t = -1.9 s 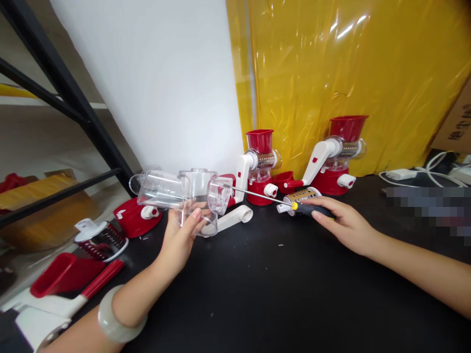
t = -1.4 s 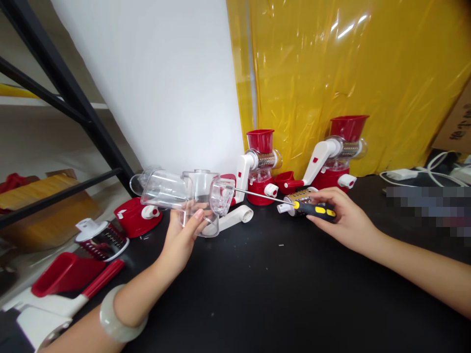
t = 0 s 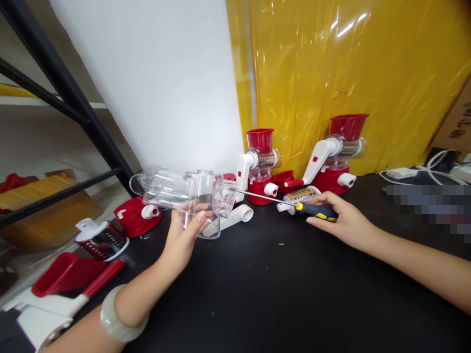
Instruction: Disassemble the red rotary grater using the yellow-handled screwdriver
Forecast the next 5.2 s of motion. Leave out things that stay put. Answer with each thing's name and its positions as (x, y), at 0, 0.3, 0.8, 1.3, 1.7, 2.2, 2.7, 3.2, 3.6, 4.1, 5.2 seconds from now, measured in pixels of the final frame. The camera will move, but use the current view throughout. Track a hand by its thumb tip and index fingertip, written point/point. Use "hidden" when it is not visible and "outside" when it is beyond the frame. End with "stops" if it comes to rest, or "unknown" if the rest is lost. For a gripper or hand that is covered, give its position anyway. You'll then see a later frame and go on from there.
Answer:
right hand: (307, 217)/(310, 207) (314, 208)/(307, 204) (308, 213)/(311, 205) (316, 207)/(308, 200) (313, 207)/(311, 196) (319, 202)/(308, 198) (315, 207)/(310, 193) (313, 211)/(312, 197) (318, 206)/(315, 197) (313, 213)/(317, 201) (318, 207)/(316, 194)

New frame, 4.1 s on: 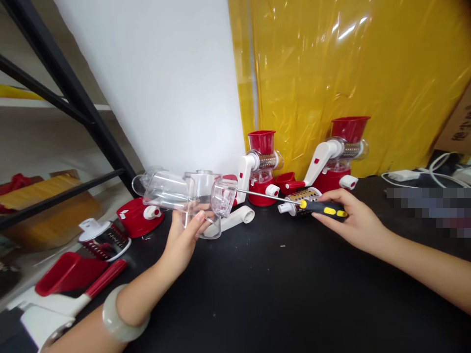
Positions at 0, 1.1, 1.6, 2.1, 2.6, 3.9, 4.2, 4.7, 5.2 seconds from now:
yellow and black screwdriver: (303, 205) (303, 200) (304, 196) (305, 197) (304, 198) (328, 186) (323, 190) (322, 201) (311, 214)
clear plastic grater housing: (197, 197) (196, 197) (195, 197) (196, 198) (196, 197) (212, 194) (197, 190) (208, 197) (198, 193)
left hand: (203, 211)/(196, 204) (203, 211)/(196, 204) (202, 210)/(196, 204) (202, 211)/(196, 204) (203, 210)/(196, 205) (204, 216)/(188, 191) (198, 205)/(186, 191) (202, 205)/(193, 197) (197, 201)/(193, 202)
right hand: (315, 214)/(318, 202) (319, 208)/(318, 196) (325, 203)/(322, 188) (320, 205)/(324, 196) (325, 203)/(318, 195) (323, 202)/(325, 201) (320, 206)/(323, 207) (314, 215)/(323, 213) (312, 220)/(312, 220)

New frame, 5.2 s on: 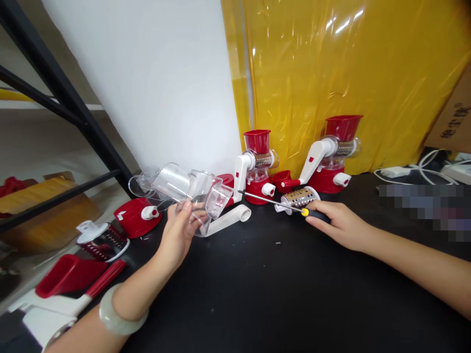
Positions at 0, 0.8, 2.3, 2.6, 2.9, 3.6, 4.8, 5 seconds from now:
clear plastic grater housing: (194, 194) (195, 199) (199, 201) (201, 204) (197, 204) (198, 203) (199, 205) (204, 207)
left hand: (193, 202)/(189, 203) (196, 208)/(189, 211) (204, 215)/(194, 211) (202, 220)/(194, 213) (201, 222)/(192, 213) (203, 217)/(191, 213) (201, 222)/(192, 213) (205, 223)/(195, 215)
right hand: (306, 218)/(306, 218) (303, 220)/(304, 220) (303, 221)/(296, 213) (309, 216)/(305, 212) (307, 224)/(312, 224) (305, 218)/(300, 206) (303, 223)/(301, 210) (303, 224)/(306, 218)

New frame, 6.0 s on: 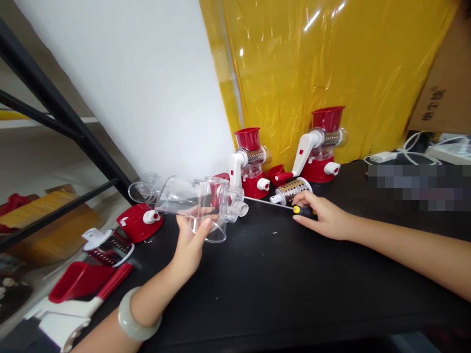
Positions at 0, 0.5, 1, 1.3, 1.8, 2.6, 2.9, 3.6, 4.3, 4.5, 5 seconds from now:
yellow and black screwdriver: (296, 210) (292, 209) (292, 209) (292, 211) (293, 206) (288, 193) (285, 198) (283, 196) (286, 196) stops
clear plastic grater housing: (202, 202) (200, 199) (200, 201) (197, 200) (195, 200) (193, 197) stops
left hand: (208, 217)/(195, 211) (206, 212)/(193, 212) (204, 216)/(192, 211) (205, 214)/(191, 208) (201, 215)/(188, 210) (200, 205)/(191, 212) (198, 205)/(190, 212) (195, 203)/(187, 210) (196, 209)/(184, 211) stops
right hand: (296, 215)/(294, 207) (295, 216)/(298, 215) (297, 216)/(292, 213) (299, 224)/(290, 214) (296, 213)/(289, 205) (301, 200)/(302, 191) (302, 202)/(304, 196) (297, 205)/(293, 197) (298, 204)/(293, 195) (298, 201)/(294, 184) (300, 201)/(293, 196)

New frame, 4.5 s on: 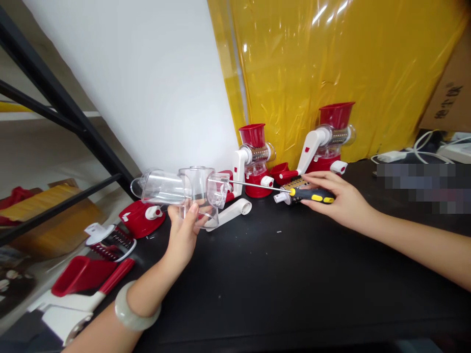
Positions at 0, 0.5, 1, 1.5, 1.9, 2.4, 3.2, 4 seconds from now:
right hand: (304, 199)/(300, 182) (307, 199)/(299, 195) (305, 198)/(300, 182) (306, 203)/(303, 198) (308, 198)/(299, 190) (306, 200)/(296, 192) (305, 203)/(304, 202) (307, 197)/(301, 188)

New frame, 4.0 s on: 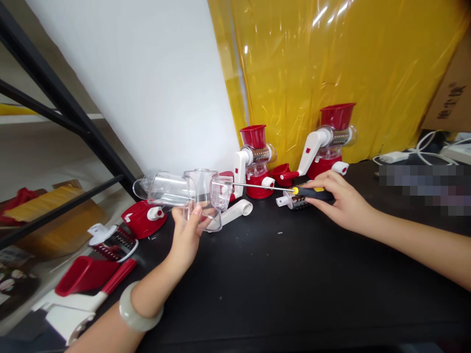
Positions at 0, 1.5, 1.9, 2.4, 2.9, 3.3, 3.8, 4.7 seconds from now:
yellow and black screwdriver: (295, 191) (295, 188) (299, 185) (305, 176) (301, 185) (300, 187) (302, 185) (296, 194)
clear plastic grater housing: (194, 194) (194, 193) (158, 186) (181, 189) (199, 191) (200, 192) (196, 190) (189, 186)
left hand: (202, 205)/(190, 209) (202, 204)/(189, 208) (165, 199)/(168, 198) unknown
right hand: (308, 198)/(302, 189) (312, 194)/(303, 185) (315, 191)/(305, 183) (318, 187)/(312, 181) (311, 195)/(306, 191) (310, 197)/(304, 191) (311, 196)/(306, 190) (308, 202)/(303, 197)

